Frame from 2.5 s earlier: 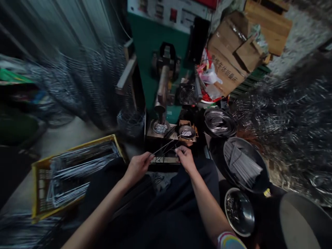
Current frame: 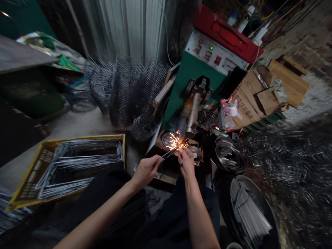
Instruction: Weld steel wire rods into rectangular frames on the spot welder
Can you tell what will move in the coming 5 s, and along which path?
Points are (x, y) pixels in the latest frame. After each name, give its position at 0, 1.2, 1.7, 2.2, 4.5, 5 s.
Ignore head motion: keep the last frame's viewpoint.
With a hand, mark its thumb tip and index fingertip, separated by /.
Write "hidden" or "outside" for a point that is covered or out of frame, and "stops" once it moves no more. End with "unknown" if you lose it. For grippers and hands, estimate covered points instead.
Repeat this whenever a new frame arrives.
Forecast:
rectangular steel wire frame: (174, 150) (178, 147) (73, 168) hidden hidden hidden
rectangular steel wire frame: hidden hidden hidden hidden (161, 201) (149, 199)
left hand: (162, 160)/(159, 167) (169, 153)/(166, 160) (71, 162)/(77, 158) (62, 175)/(47, 177) (125, 226)/(135, 207) unknown
right hand: (180, 149)/(180, 152) (189, 154)/(188, 160) (168, 204)/(168, 203) (170, 203)/(171, 202) unknown

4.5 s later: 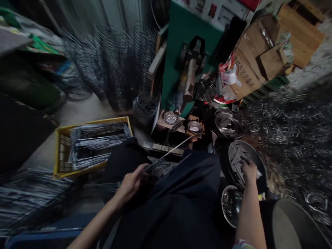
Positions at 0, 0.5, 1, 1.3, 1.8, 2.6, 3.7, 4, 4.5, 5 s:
rectangular steel wire frame: (169, 158) (159, 158) (148, 157) (159, 153) (159, 153) (174, 153) (178, 152) stops
straight steel rod: hidden (214, 145) (211, 145) (213, 148) (189, 150) (164, 150) (181, 152) stops

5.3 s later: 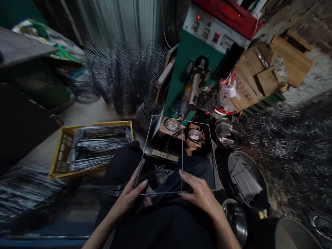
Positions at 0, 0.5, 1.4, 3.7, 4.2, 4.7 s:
rectangular steel wire frame: (178, 155) (179, 155) (182, 110) hidden hidden (184, 138)
straight steel rod: (183, 156) (182, 155) (182, 109) hidden hidden hidden
small metal piece: hidden hidden hidden hidden (236, 197) (219, 160)
left hand: (149, 181)/(142, 164) (150, 181)/(141, 163) (162, 121)/(155, 112) unknown
right hand: (182, 197)/(178, 173) (180, 196)/(179, 171) (187, 130)/(190, 120) unknown

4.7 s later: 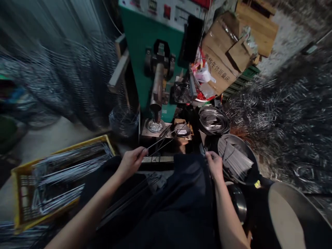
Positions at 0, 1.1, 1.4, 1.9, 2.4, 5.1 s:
rectangular steel wire frame: (161, 143) (155, 141) (153, 139) (150, 132) (149, 129) hidden
small metal piece: (206, 152) (163, 139) (160, 137) (158, 130) (156, 128) hidden
left hand: (147, 152)/(145, 157) (142, 154)/(142, 161) (139, 154)/(139, 161) (137, 149)/(136, 156) (136, 145)/(136, 153) (36, 201)/(32, 201)
right hand: (205, 153)/(204, 157) (162, 138)/(163, 143) (160, 136)/(159, 141) (156, 131)/(158, 136) (155, 127)/(158, 133) (175, 156)/(179, 157)

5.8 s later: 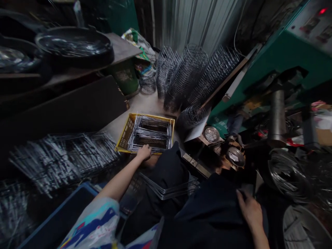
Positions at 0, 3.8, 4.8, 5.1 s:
rectangular steel wire frame: hidden (209, 180) (213, 183) (230, 193)
left hand: (152, 151)/(151, 147) (177, 208)/(168, 177) (191, 218)/(178, 181) (198, 215)/(187, 180)

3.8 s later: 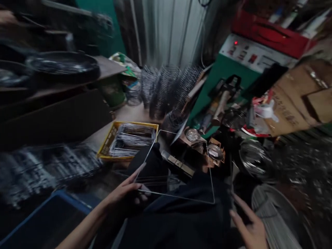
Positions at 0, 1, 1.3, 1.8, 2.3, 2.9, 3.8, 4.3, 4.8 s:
rectangular steel wire frame: (177, 165) (181, 167) (192, 170) (192, 171) (195, 171) (195, 174) (194, 172) (195, 170) (196, 168)
straight steel rod: hidden (215, 179) (217, 182) (203, 175) (188, 168) (193, 171) (198, 173) (199, 172) (200, 170)
left hand: (144, 184)/(142, 167) (156, 191)/(152, 169) (163, 189)/(160, 168) (161, 188)/(158, 168) (162, 189)/(162, 170) (161, 192)/(162, 172) (160, 194)/(158, 171) (160, 193)/(161, 170) (160, 190)/(162, 168)

